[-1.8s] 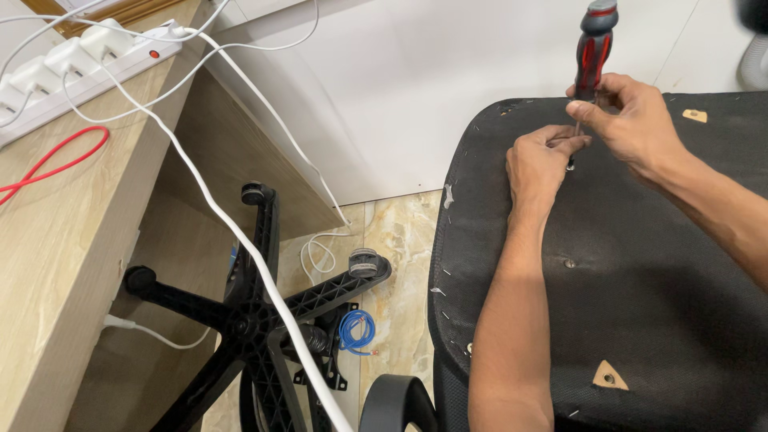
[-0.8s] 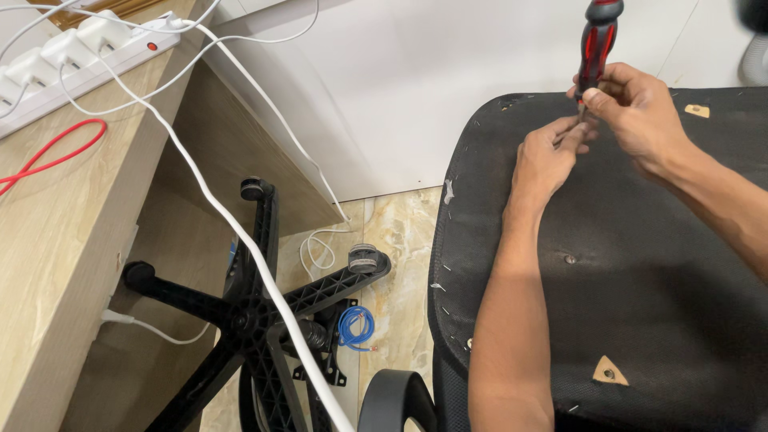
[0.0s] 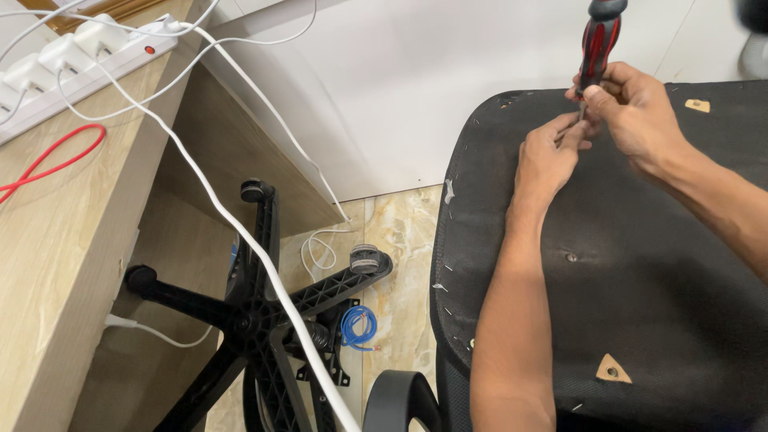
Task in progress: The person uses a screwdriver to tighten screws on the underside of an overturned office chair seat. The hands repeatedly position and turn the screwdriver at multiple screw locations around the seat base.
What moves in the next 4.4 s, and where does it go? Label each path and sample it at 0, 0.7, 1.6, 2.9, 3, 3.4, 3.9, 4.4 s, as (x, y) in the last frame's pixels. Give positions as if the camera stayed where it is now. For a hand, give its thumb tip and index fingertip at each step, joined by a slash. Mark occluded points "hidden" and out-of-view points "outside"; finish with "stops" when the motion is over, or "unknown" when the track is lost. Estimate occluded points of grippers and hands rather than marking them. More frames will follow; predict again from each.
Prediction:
left hand: (585, 122)/(589, 113) (578, 134)/(589, 122) (583, 137)/(583, 129) (588, 132)/(578, 130) (587, 138)/(579, 138) (587, 131)/(581, 130) (578, 128)/(576, 123) (579, 123)/(583, 123)
right hand: (587, 92)/(581, 86) (591, 91)/(590, 84) (586, 95)/(590, 77) (576, 101)/(590, 77) (575, 96)/(588, 78) (574, 93)/(582, 75) stops

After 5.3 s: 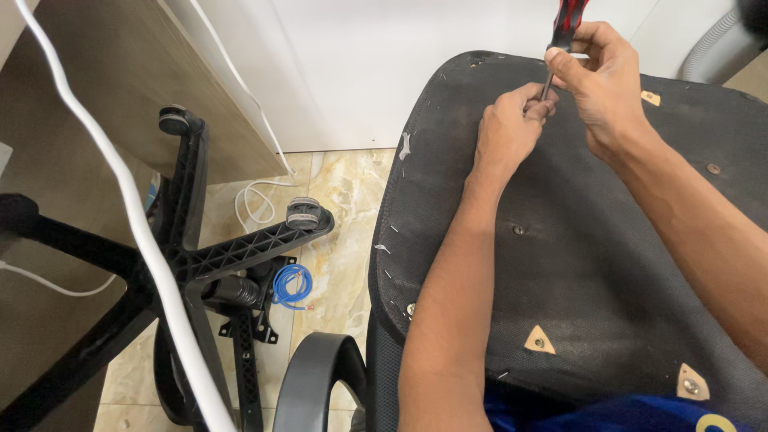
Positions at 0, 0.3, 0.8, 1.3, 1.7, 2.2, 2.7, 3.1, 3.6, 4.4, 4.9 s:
red and black screwdriver: (562, 37) (564, 37) (553, 38) (555, 39) (558, 41) (561, 43) (568, 44) (569, 39) (581, 34) (592, 27) (595, 36)
right hand: (550, 55)/(559, 38) (552, 56)/(568, 39) (557, 50)/(550, 43) (556, 54)/(553, 44) (546, 58)/(551, 43) (552, 60)/(554, 49) (563, 58)/(562, 48) (561, 54)/(560, 47) (570, 56)/(571, 47) (577, 51)/(576, 45) (579, 57)/(577, 47)

